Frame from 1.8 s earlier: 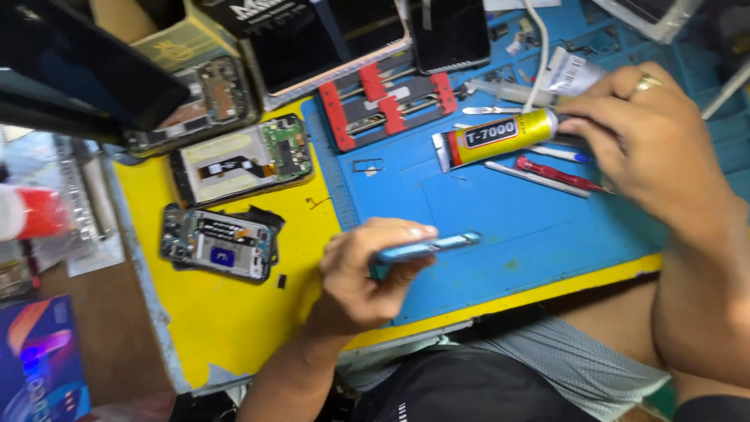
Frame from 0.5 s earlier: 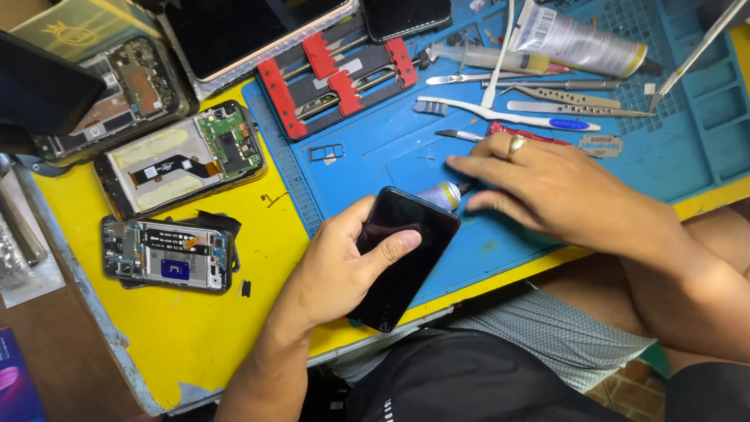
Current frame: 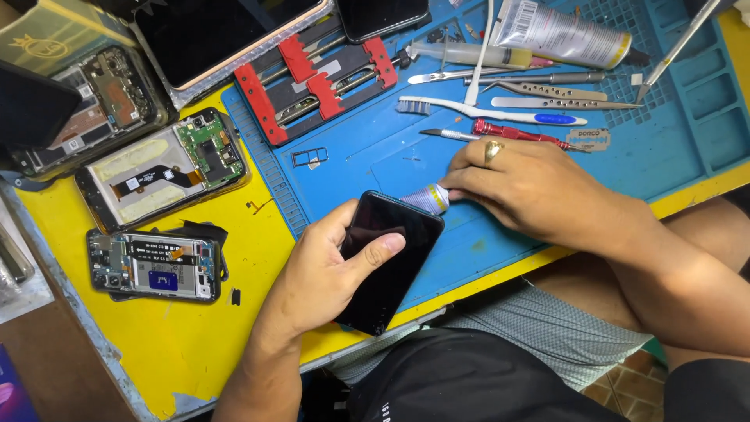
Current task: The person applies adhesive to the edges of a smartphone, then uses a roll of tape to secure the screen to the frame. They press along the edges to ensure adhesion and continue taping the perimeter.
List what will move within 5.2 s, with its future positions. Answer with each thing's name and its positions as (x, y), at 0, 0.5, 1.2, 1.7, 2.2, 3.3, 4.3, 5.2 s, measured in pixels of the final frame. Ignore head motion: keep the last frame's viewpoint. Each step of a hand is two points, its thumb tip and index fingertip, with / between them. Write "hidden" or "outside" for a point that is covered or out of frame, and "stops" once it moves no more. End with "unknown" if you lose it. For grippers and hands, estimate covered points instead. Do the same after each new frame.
blue smartphone with black screen: (384, 263) (381, 264) (375, 268) (393, 251) (392, 267) (399, 275) (404, 291) (418, 267)
yellow and silver T-7000 glue tube: (427, 200) (424, 201) (438, 165) (581, 274) (564, 290) (571, 296) (568, 333) (585, 306)
left hand: (399, 238)/(398, 227) (396, 242)/(399, 223) (384, 287)/(363, 260) (399, 271)/(378, 246) (397, 278)/(380, 256) (406, 286)/(384, 262) (425, 292)/(404, 278) (420, 285)/(401, 262)
right hand: (458, 189)/(444, 182) (526, 129)/(504, 120) (451, 188)/(442, 161) (557, 294)/(516, 222) (529, 306)/(500, 239) (541, 323)/(498, 246) (524, 351)/(479, 275) (659, 352)/(593, 271)

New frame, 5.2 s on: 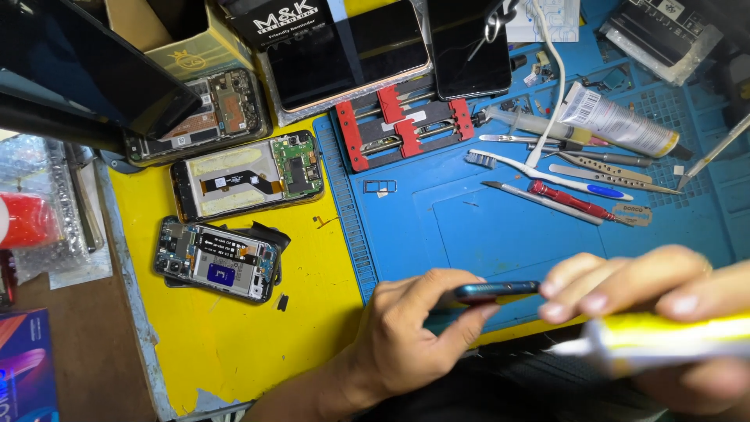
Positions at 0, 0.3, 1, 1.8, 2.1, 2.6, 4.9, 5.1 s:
blue smartphone with black screen: (495, 292) (468, 293) (463, 308) (472, 300) (465, 300) (468, 302) (496, 299) (507, 299)
yellow and silver T-7000 glue tube: (668, 340) (574, 183) (496, 211) (635, 353) (630, 353) (626, 359) (538, 187) (538, 187)
left hand: (494, 309)/(480, 286) (475, 305)/(467, 286) (455, 304)/(449, 297) (483, 314)/(459, 287) (480, 312)/(456, 288) (481, 314)/(457, 291) (523, 265)/(521, 256) (538, 262)/(539, 250)
right hand: (740, 382)/(674, 312) (545, 227)/(546, 195) (495, 233)/(509, 200) (588, 367)/(600, 324) (586, 369)/(594, 326) (572, 368)/(578, 333) outside outside

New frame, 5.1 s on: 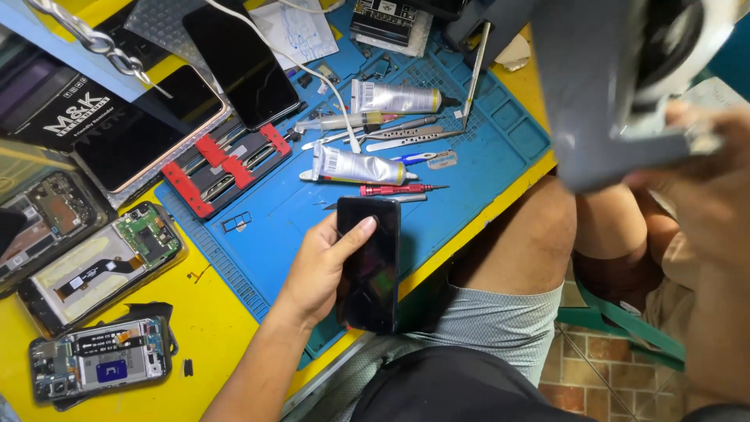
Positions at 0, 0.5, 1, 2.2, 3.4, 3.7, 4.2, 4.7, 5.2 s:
blue smartphone with black screen: (368, 265) (361, 265) (349, 302) (371, 340) (354, 369) (358, 370) (355, 372) (361, 389) (366, 395)
gray tape dispenser with tape roll: (627, 88) (516, 136) (495, 124) (502, 157) stops
small clear tape strip: hidden hidden hidden (564, 200) (392, 356) (390, 356) (388, 358) (377, 354) (361, 346)
left hand: (372, 224)/(379, 214) (356, 222)/(362, 213) (328, 269)/(337, 258) (363, 313)/(353, 302) (374, 360)/(358, 356) (382, 363)/(359, 358) (377, 365)/(366, 354) (368, 362)/(373, 365) (356, 362)/(381, 378)
right hand: (630, 171)/(664, 138) (537, 227)/(553, 185) (559, 188)/(547, 176) (570, 207)/(566, 207) (399, 363)/(404, 360) (394, 364)/(400, 360) (395, 367)/(397, 364) (385, 362)/(379, 360) (372, 363)/(371, 327)

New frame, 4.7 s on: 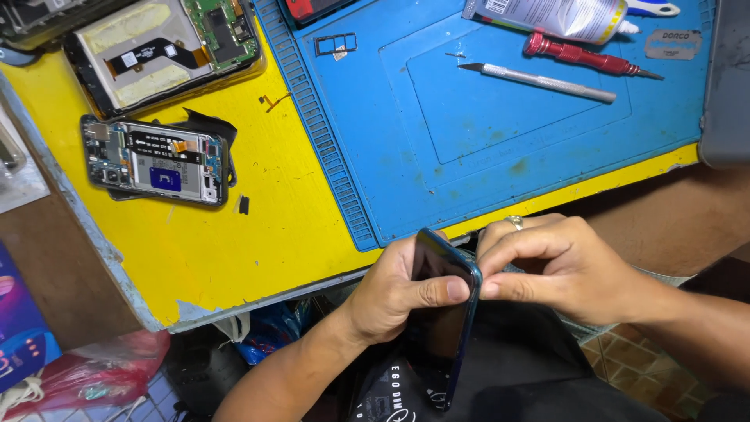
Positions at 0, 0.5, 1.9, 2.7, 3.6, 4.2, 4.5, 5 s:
blue smartphone with black screen: (445, 311) (444, 317) (454, 263) (464, 256) (459, 271) (463, 271) (464, 273) (468, 291)
small clear tape strip: (476, 279) (458, 263) hidden hidden (507, 234) (513, 240) (513, 242) (503, 235)
small clear tape strip: hidden hidden outside outside (504, 283) (501, 288) (501, 289) (495, 286)
left hand: (469, 288)/(464, 288) (449, 279)/(464, 303) (448, 253)/(450, 234) (466, 241)/(463, 223) (486, 269)/(478, 232) (495, 283)/(486, 231) (497, 285)/(484, 236) (485, 280)/(492, 243)
right hand: (484, 293)/(474, 287) (467, 287)/(477, 246) outside outside (517, 292)/(521, 300) (508, 293)/(515, 297) (507, 293)/(516, 299) (503, 292)/(495, 289)

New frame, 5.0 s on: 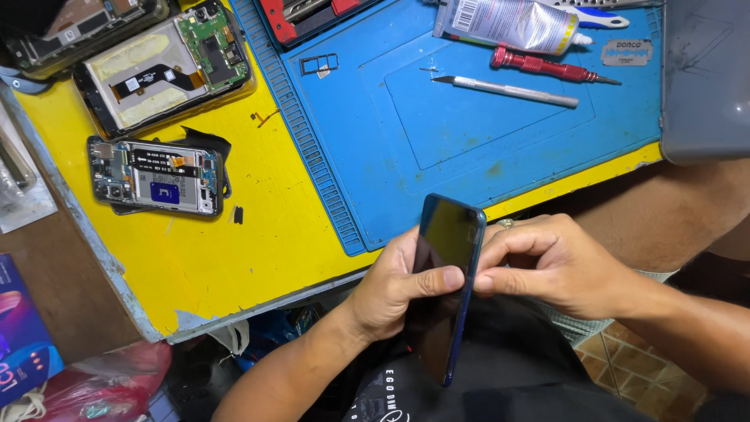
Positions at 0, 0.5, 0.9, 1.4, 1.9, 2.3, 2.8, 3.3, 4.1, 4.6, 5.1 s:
blue smartphone with black screen: (445, 287) (441, 298) (432, 251) (422, 237) (421, 236) (417, 235) (413, 226) (433, 212) (450, 221) (446, 231) (422, 243)
small clear tape strip: (476, 232) (467, 221) (460, 211) (450, 199) (445, 196) (436, 196) (449, 168) (461, 143) (492, 165) hidden hidden
small clear tape strip: (470, 281) (453, 278) (457, 260) (462, 236) (458, 235) (461, 222) (465, 206) (468, 193) (491, 210) hidden hidden
left hand: (459, 274)/(468, 242) (442, 268)/(459, 290) (445, 243)/(443, 211) (442, 237)/(428, 213) (439, 233)/(426, 205) (427, 231)/(417, 197) (413, 220)/(407, 174) (434, 225)/(432, 178) (434, 219)/(450, 181) (456, 261)/(436, 194) (427, 266)/(413, 227)
right hand: (477, 286)/(470, 284) (461, 288)/(467, 249) (489, 242)/(474, 241) (477, 253)/(474, 248) (473, 256)/(471, 246) (471, 261)/(466, 246) (484, 273)/(459, 237) (542, 273)/(529, 248) (486, 326)/(456, 277) outside outside

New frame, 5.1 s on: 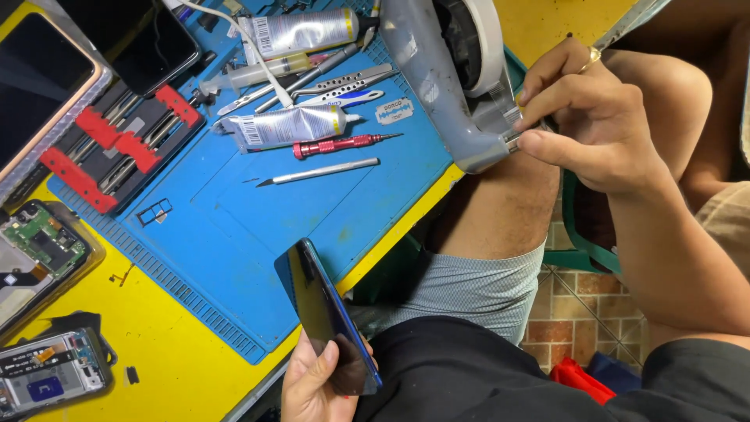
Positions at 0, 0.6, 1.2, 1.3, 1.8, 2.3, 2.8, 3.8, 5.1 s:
blue smartphone with black screen: (327, 316) (346, 324) (340, 323) (336, 320) (323, 295) (314, 300) (317, 301) (324, 321) (295, 320)
small clear tape strip: hidden hidden hidden hidden (346, 240) (339, 250) (338, 248) (323, 261) hidden
small clear tape strip: hidden (535, 140) (533, 145) (506, 176) (372, 332) (361, 342) (360, 342) (318, 359) hidden
left hand: (333, 340)/(320, 303) (354, 342)/(352, 310) (352, 342)/(340, 296) (351, 336)/(337, 289) (344, 332)/(329, 283) (338, 347)/(322, 295) (339, 337)/(325, 294) (308, 321)/(331, 324) (303, 315)/(287, 294)
right hand: (522, 138)/(520, 125) (531, 141)/(535, 142) (532, 151)/(530, 148) (526, 150)/(522, 144) (385, 333)/(396, 334) (367, 345)/(377, 346) (366, 345)/(375, 346) (318, 370)/(324, 336) (531, 167)/(509, 153)

